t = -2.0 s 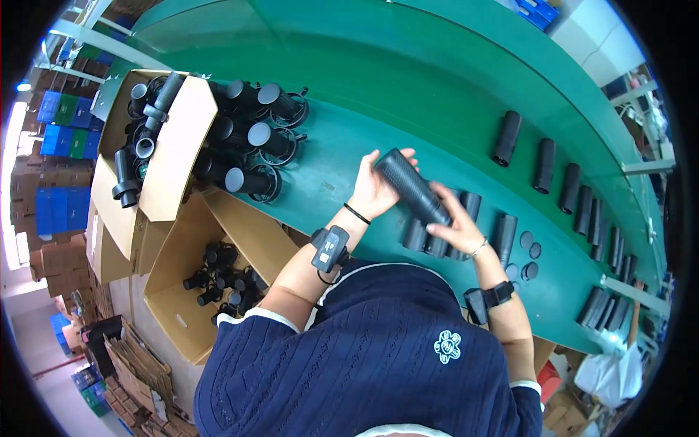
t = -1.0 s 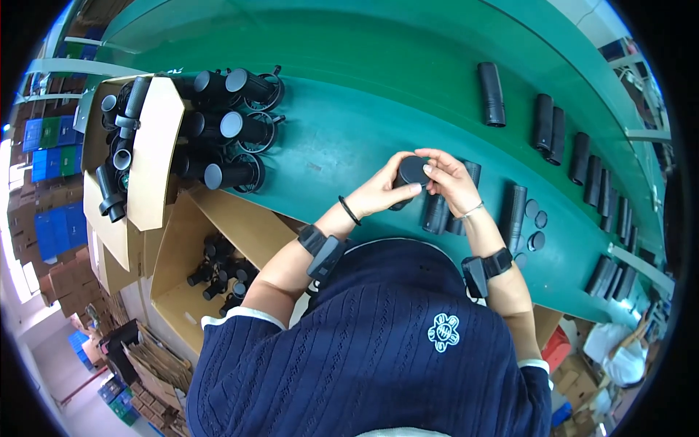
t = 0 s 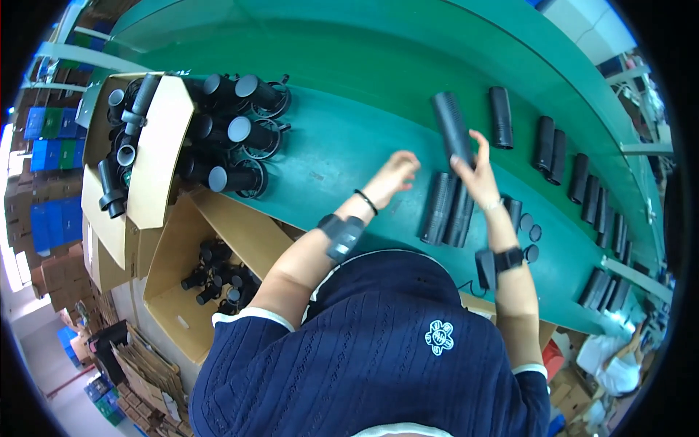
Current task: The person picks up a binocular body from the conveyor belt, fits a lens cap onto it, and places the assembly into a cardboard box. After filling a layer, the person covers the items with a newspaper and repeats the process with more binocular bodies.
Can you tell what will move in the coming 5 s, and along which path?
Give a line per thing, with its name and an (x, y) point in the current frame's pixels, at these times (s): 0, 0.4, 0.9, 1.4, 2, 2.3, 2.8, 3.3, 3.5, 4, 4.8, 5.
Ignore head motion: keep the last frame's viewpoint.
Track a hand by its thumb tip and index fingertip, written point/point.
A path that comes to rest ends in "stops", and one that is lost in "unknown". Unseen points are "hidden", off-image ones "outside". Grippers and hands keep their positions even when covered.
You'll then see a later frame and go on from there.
black plastic tube body: (451, 129) (459, 91) stops
black plastic tube body: (438, 208) (435, 193) (410, 187) (422, 174) (485, 119) (501, 128) stops
black plastic tube body: (460, 214) (460, 214) (460, 214) (460, 214) (435, 186) (419, 174) (407, 160) (414, 162) (413, 156) (403, 74) (420, 80) (420, 80)
black plastic tube body: (511, 221) (511, 221) (511, 221) (511, 221) (511, 221) (511, 221) (511, 221) (511, 221) (511, 221) (485, 191) (416, 163) (417, 165)
left hand: (415, 162)/(412, 154) (443, 197)/(439, 167) (413, 207)/(415, 169) (409, 152)/(410, 139) (442, 198)/(443, 163) (423, 191)/(424, 153) (418, 177)/(417, 140) (418, 187)/(417, 138) (416, 171)/(408, 137) (412, 94)/(399, 67) (429, 196)/(431, 158) (420, 190)/(424, 144)
right hand: (454, 161)/(467, 133) (474, 124)/(483, 109) (423, 183)/(420, 170) (429, 197)/(440, 153) (483, 130)/(493, 121) (436, 166)/(430, 157) (418, 167)/(422, 140) (411, 171)/(422, 137) (432, 168)/(452, 134) (473, 208)/(497, 184) (437, 179)/(435, 164) (433, 166)/(430, 151)

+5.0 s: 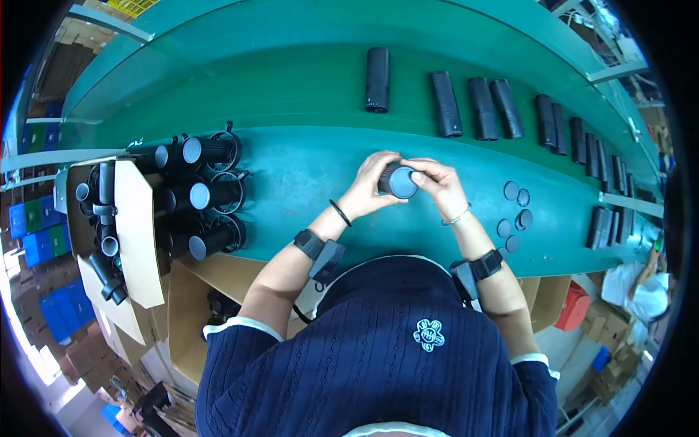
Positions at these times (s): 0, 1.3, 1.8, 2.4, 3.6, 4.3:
black plastic tube body: (398, 180) (322, 54) (322, 54) hidden hidden hidden
newspaper sheet: hidden (474, 260) (474, 260) (466, 258) (345, 371) (264, 327)
left hand: (407, 203)/(400, 154) (368, 82)/(365, 74) (421, 246)/(424, 241) (431, 262)/(431, 259) (431, 268)/(430, 263) (393, 303)/(394, 299)
right hand: (415, 178)/(408, 161) (444, 285)/(443, 285) (448, 278)/(446, 277) (439, 255)/(437, 258) (321, 348)/(322, 351) (266, 310)/(263, 311)

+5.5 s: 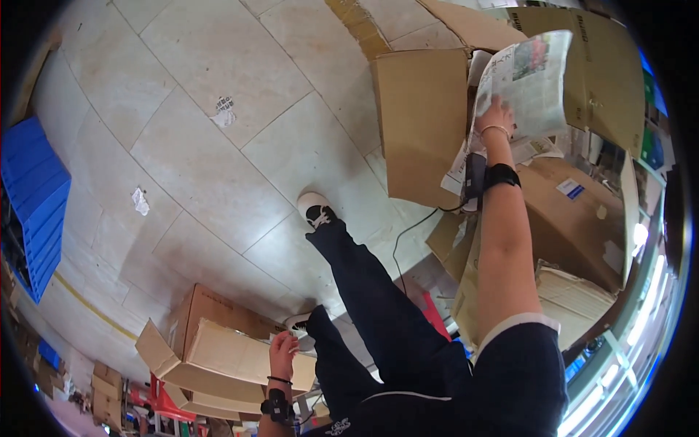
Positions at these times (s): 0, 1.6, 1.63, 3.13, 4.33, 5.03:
newspaper sheet: (522, 93) (332, 428) (332, 428) hidden hidden hidden
bunch of black plastic tube bodies: hidden (240, 360) (240, 360) (252, 344) (253, 351) (256, 352)
left hand: (291, 338)/(290, 333) (272, 375)/(267, 370) (269, 377)/(263, 373) (273, 359)/(277, 355) (260, 367)/(260, 351) (263, 361)/(262, 347)
right hand: (476, 111)/(491, 96) (251, 366)/(244, 365) (249, 378)/(243, 378) (226, 342)/(217, 328) (234, 355)/(231, 335) (235, 353)/(238, 342)

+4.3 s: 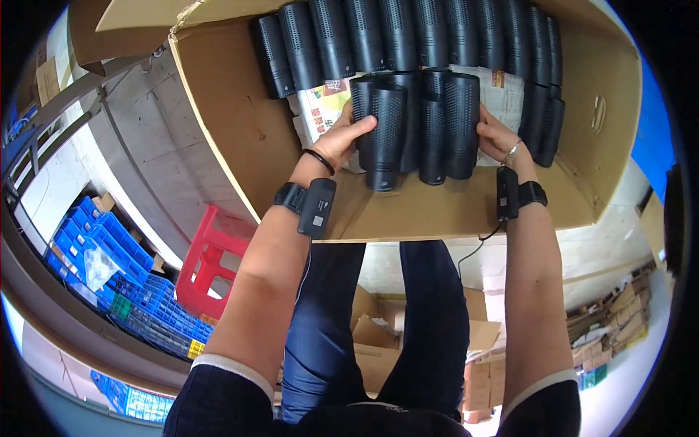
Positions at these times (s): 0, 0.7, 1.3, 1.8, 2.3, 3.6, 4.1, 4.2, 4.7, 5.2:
bunch of black plastic tube bodies: (416, 126) (412, 133) (418, 135) (414, 143) (386, 284) (193, 387) (202, 388) (198, 379) (197, 382) hidden
black plastic tube body: hidden hidden hidden hidden hidden hidden hidden (211, 405) (212, 425) (216, 428)
left hand: (376, 120)/(368, 98) (372, 120)/(376, 113) (376, 131)/(383, 115) (376, 133)/(392, 120) (327, 269)/(358, 250) (200, 372)/(198, 360) (222, 376)/(221, 362) (215, 373)/(220, 356) (223, 391)/(218, 380) (226, 393)/(217, 385)
right hand: (474, 127)/(461, 100) (471, 125)/(450, 111) (462, 125)/(447, 120) (460, 128)/(439, 117) (444, 278)/(412, 237) (174, 387)/(182, 372) (177, 387)/(179, 378) (172, 371)/(161, 353) (168, 337)/(145, 323) (212, 395)/(213, 390)

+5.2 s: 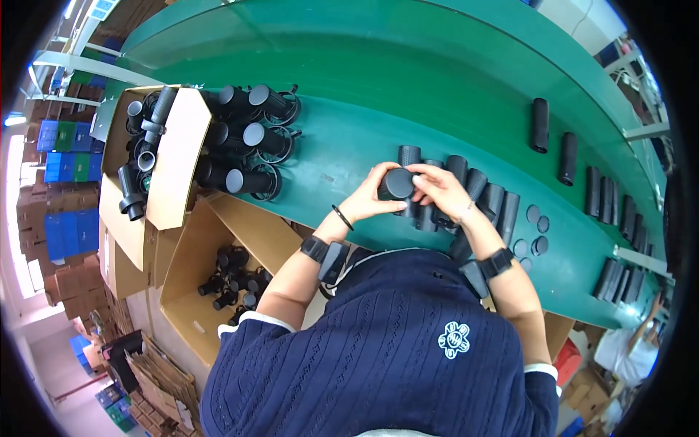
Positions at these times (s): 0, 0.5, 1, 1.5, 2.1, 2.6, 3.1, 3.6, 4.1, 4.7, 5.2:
black plastic tube body: (395, 186) (384, 165) (489, 115) (515, 128) stops
black plastic tube body: (408, 175) (408, 175) (401, 179) (411, 183) (389, 184) (396, 187) (380, 190) (397, 167) (490, 119) (476, 117) (476, 117)
black plastic tube body: (429, 197) (429, 197) (429, 197) (429, 197) (429, 197) (429, 197) (429, 197) (429, 197) (421, 190) (408, 185) (444, 115)
black plastic tube body: (451, 186) (451, 186) (451, 186) (451, 186) (451, 186) (451, 186) (451, 186) (451, 186) (451, 186) (451, 186) (429, 184)
left hand: (401, 202)/(398, 167) (359, 141)/(373, 139) (407, 172)/(388, 146) (414, 202)/(410, 167) (418, 220)/(414, 180) (411, 203)/(397, 170) (398, 210)/(389, 175) (395, 167)/(390, 149) (430, 192)/(420, 163) (417, 198)/(413, 172) (440, 176)/(415, 152)
right hand: (416, 180)/(408, 172) (392, 192)/(400, 146) (473, 130)/(498, 122) (427, 170)/(419, 166) (425, 199)/(417, 185) (402, 203)/(403, 168) (399, 206)/(386, 170) (409, 203)/(415, 149) (489, 125)/(504, 109) (421, 180)/(414, 173) (451, 132)/(466, 115)

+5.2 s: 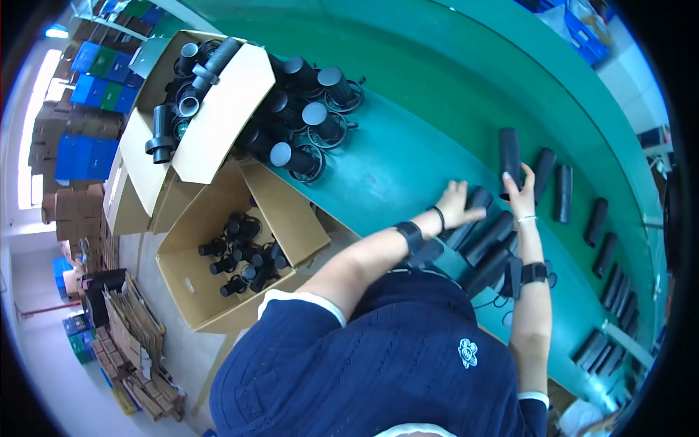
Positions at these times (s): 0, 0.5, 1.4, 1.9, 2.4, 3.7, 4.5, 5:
black plastic tube body: (509, 161) (537, 157) stops
black plastic tube body: (467, 216) (451, 205) (450, 209) (450, 206) (478, 156) (517, 139) stops
black plastic tube body: (486, 272) (486, 272) (486, 272) (486, 272) (486, 272) (423, 198) (431, 201) (424, 187)
left hand: (480, 213)/(464, 182) (442, 222)/(453, 189) (451, 232)/(453, 190) (444, 222)/(452, 196) (416, 163)/(421, 162) (417, 216)/(436, 186) (435, 223)/(436, 190) (412, 158)/(427, 164)
right hand: (505, 176)/(522, 165) (471, 192)/(462, 190) (460, 215)/(464, 195) (453, 215)/(454, 195) (462, 180)/(486, 162) (434, 212)/(437, 192) (442, 212)/(447, 194) (415, 224)/(440, 179)

